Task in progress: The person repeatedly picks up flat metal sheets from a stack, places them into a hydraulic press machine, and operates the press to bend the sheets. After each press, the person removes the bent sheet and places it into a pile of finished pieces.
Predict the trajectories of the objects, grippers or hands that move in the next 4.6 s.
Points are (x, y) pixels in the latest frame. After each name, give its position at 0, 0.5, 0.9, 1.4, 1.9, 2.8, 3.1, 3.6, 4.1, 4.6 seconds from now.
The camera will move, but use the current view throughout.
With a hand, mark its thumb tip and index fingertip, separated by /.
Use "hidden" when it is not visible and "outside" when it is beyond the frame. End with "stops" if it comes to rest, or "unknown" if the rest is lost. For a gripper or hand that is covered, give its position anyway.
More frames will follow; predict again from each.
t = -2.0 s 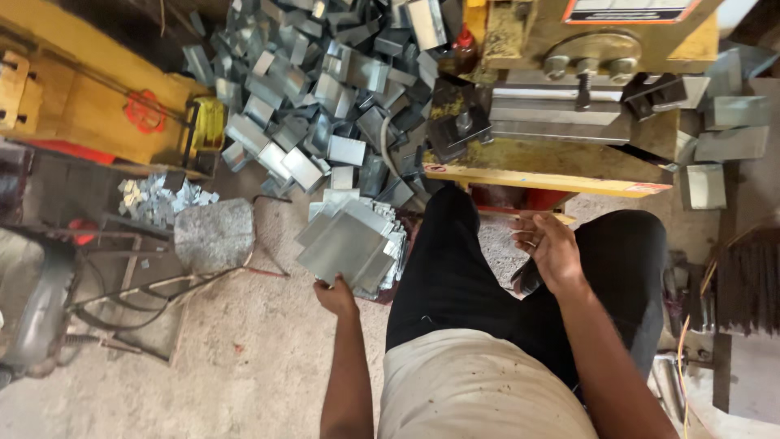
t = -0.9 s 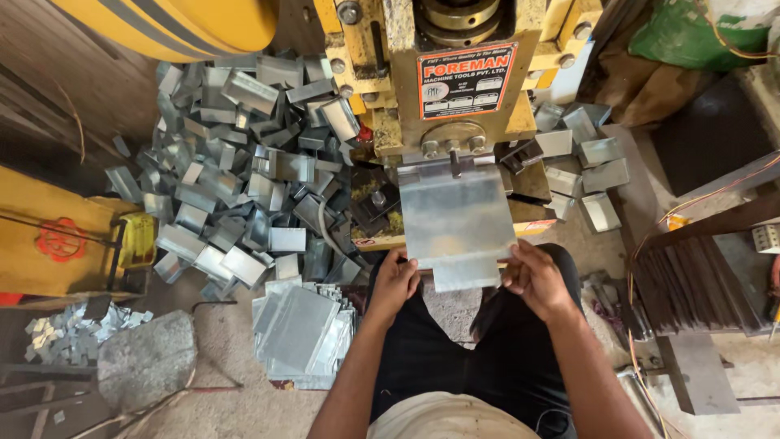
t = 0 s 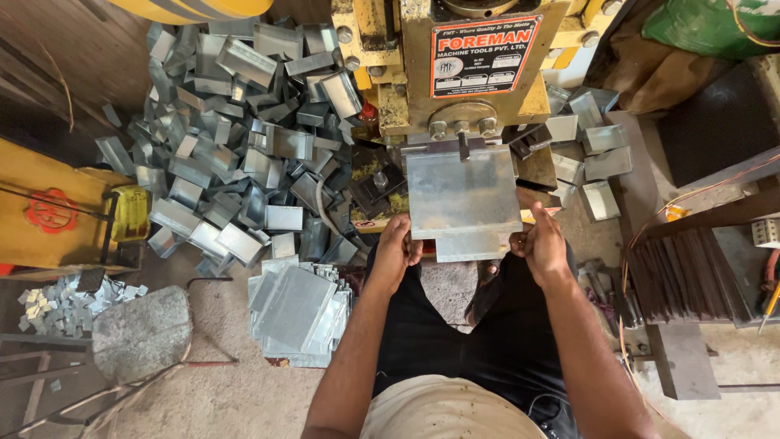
notched galvanized metal sheet: (462, 199) (470, 172) (505, 191) (468, 206) (461, 192) (457, 178) (462, 183) (451, 181) (453, 181) (458, 176)
left hand: (404, 219)/(416, 219) (387, 212)/(425, 210) (418, 237)/(458, 219) (432, 233)/(428, 214) (414, 225)/(424, 225) (399, 215)/(432, 208) (421, 222)/(436, 219) (421, 220)/(425, 215) (419, 222)/(425, 220) (463, 245)/(456, 254)
right hand: (539, 203)/(518, 194) (553, 185)/(523, 185) (547, 217)/(541, 203) (540, 231)/(529, 224) (539, 207)/(502, 205) (513, 180)/(506, 189) (477, 229)/(458, 235) (465, 220)/(450, 231) (466, 221)/(454, 226) (470, 222)/(461, 219)

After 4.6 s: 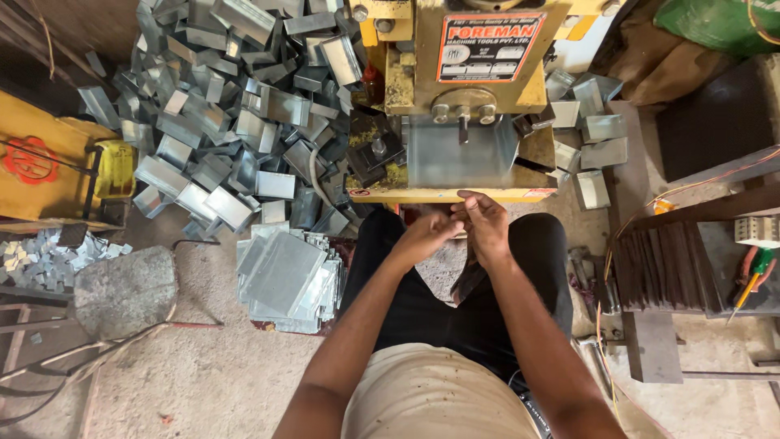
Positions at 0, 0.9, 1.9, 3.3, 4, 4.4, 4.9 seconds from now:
notched galvanized metal sheet: (461, 152) (459, 166) (472, 149) (684, 107) (613, 131) stops
notched galvanized metal sheet: (283, 270) (283, 270) (283, 270) (253, 272) (449, 207) (466, 178) (463, 169)
left hand: (461, 223)/(454, 232) (375, 186)/(414, 180) (448, 180)/(413, 139) (230, 282)/(213, 289) (402, 204)/(402, 193) (421, 197)/(415, 185) (385, 175)/(419, 181)
right hand: (470, 200)/(461, 197) (498, 181)/(517, 158) (492, 170)/(509, 142) (645, 185)/(634, 173) (494, 227)/(492, 211) (515, 197)/(522, 178) (541, 176)/(523, 170)

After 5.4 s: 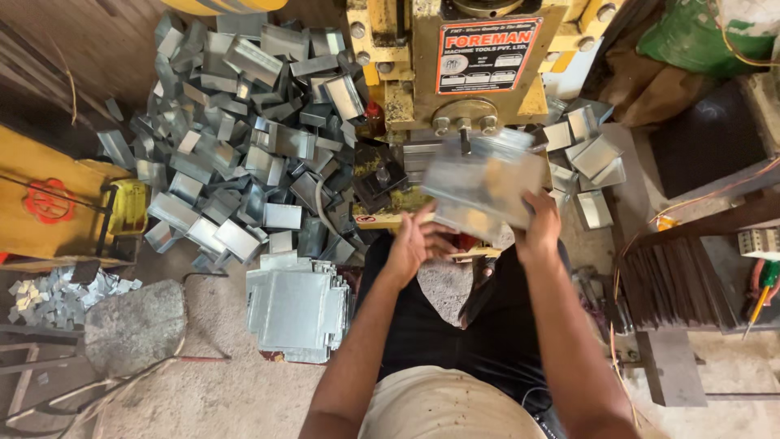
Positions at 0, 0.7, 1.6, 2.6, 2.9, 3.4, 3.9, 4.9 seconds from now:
notched galvanized metal sheet: (483, 189) (468, 195) (479, 172) (457, 187) (458, 186) (462, 168) (475, 236) (461, 172)
left hand: (401, 213)/(435, 202) (429, 223)/(432, 219) (393, 209)/(426, 209) (429, 223)/(422, 207) (443, 251)/(450, 252) (462, 182)/(465, 203) (411, 218)/(443, 220) (426, 200)/(409, 175)
right hand: (528, 194)/(525, 183) (538, 224)/(514, 218) (561, 194)/(519, 196) (475, 226)/(465, 230) (475, 223)/(467, 225) (514, 221)/(494, 225) (533, 221)/(519, 192) (477, 200)/(506, 158)

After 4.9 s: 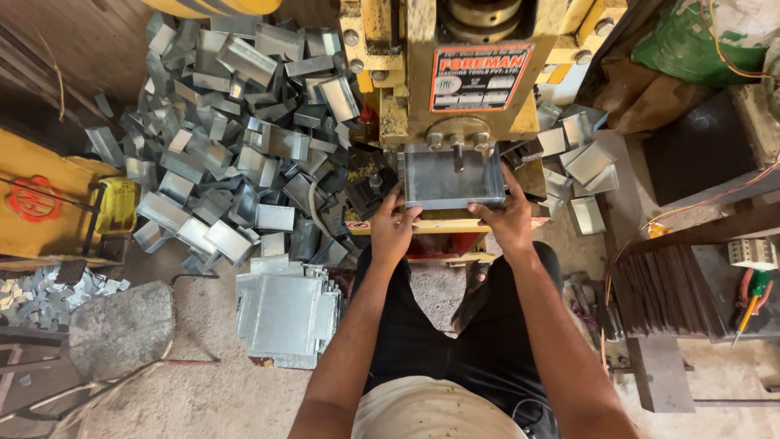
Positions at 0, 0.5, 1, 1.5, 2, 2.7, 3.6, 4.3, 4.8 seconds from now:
notched galvanized metal sheet: (453, 178) (463, 167) (511, 275) (571, 96) hidden hidden hidden hidden hidden
notched galvanized metal sheet: (285, 313) (285, 313) (285, 313) (285, 313) (260, 321) (455, 204) (455, 198) (472, 204) (459, 206)
left hand: (418, 207)/(401, 182) (429, 216)/(405, 182) (371, 306)/(371, 298) (306, 342)/(258, 327) (251, 330)/(235, 335) (415, 224)/(411, 214) (388, 210)/(414, 217) (423, 250)/(448, 231) (418, 230)/(419, 233)
right hand: (470, 207)/(498, 165) (497, 201)/(512, 170) (567, 247)/(557, 233) (589, 219)/(567, 214) (541, 241)/(527, 238) (498, 243)/(495, 226) (540, 211)/(509, 197) (466, 302)/(446, 288) (524, 230)/(501, 225)

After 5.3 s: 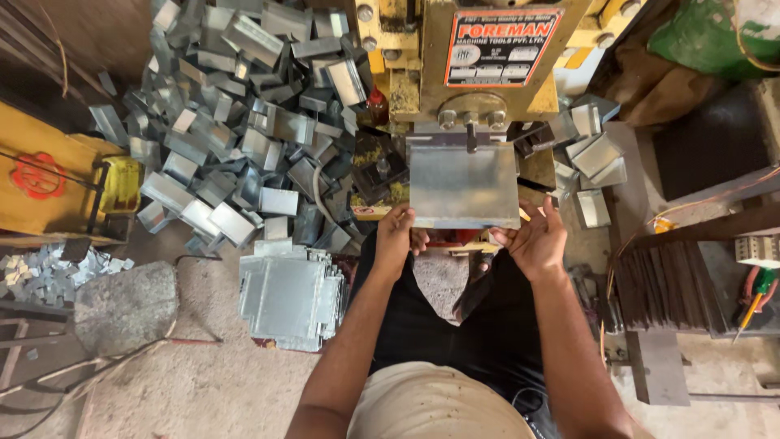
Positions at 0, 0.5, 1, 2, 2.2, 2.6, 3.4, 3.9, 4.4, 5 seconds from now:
notched galvanized metal sheet: (462, 184) (473, 174) (460, 176) (458, 177) (459, 176) (468, 160) (463, 170) (458, 162) (465, 161) (582, 169)
left hand: (412, 210)/(419, 207) (387, 203)/(420, 202) (425, 210)/(431, 204) (429, 208)/(420, 192) (433, 219)/(424, 214) (464, 206)/(465, 216) (435, 212)/(415, 186) (421, 198)/(406, 170) (437, 195)/(411, 163) (349, 276)/(342, 265)
right hand: (549, 198)/(509, 200) (554, 176)/(505, 184) (477, 225)/(456, 228) (480, 216)/(472, 221) (481, 217)/(473, 222) (504, 216)/(490, 214) (482, 215)/(515, 173) (483, 196)/(504, 165) (493, 184)/(507, 163) (656, 204)/(628, 184)

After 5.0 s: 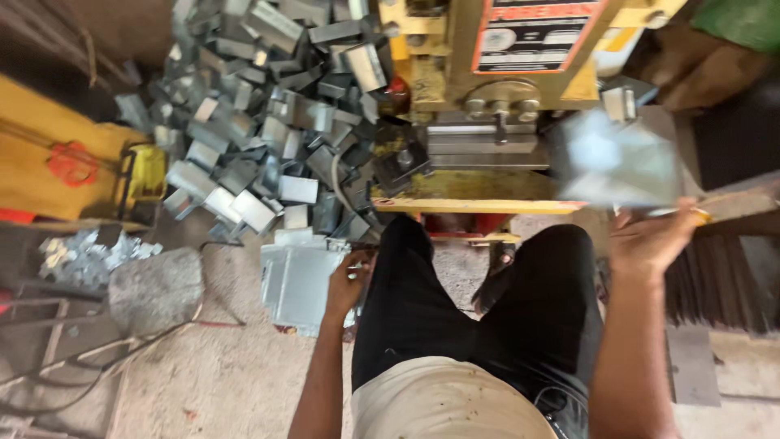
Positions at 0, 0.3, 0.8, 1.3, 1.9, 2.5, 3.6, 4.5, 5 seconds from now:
notched galvanized metal sheet: (615, 162) (658, 72) hidden hidden hidden hidden hidden hidden hidden
notched galvanized metal sheet: (301, 283) (301, 283) (304, 291) (290, 277) (501, 198) (491, 179) (502, 184) (496, 174) (491, 175)
left hand: (367, 267)/(361, 255) (338, 302)/(316, 282) (304, 317)/(299, 325) (292, 293)/(287, 278) (448, 218)/(439, 202) (429, 195)/(442, 199) (470, 229)/(472, 204) (431, 205)/(443, 209) (416, 196)/(439, 212)
right hand: (697, 201)/(666, 179) (661, 190)/(636, 186) (587, 220)/(570, 217) (532, 235)/(515, 230) (524, 236)/(535, 211) (541, 209)/(545, 186) (518, 276)/(500, 268) (567, 213)/(539, 205) (572, 205)/(540, 202)

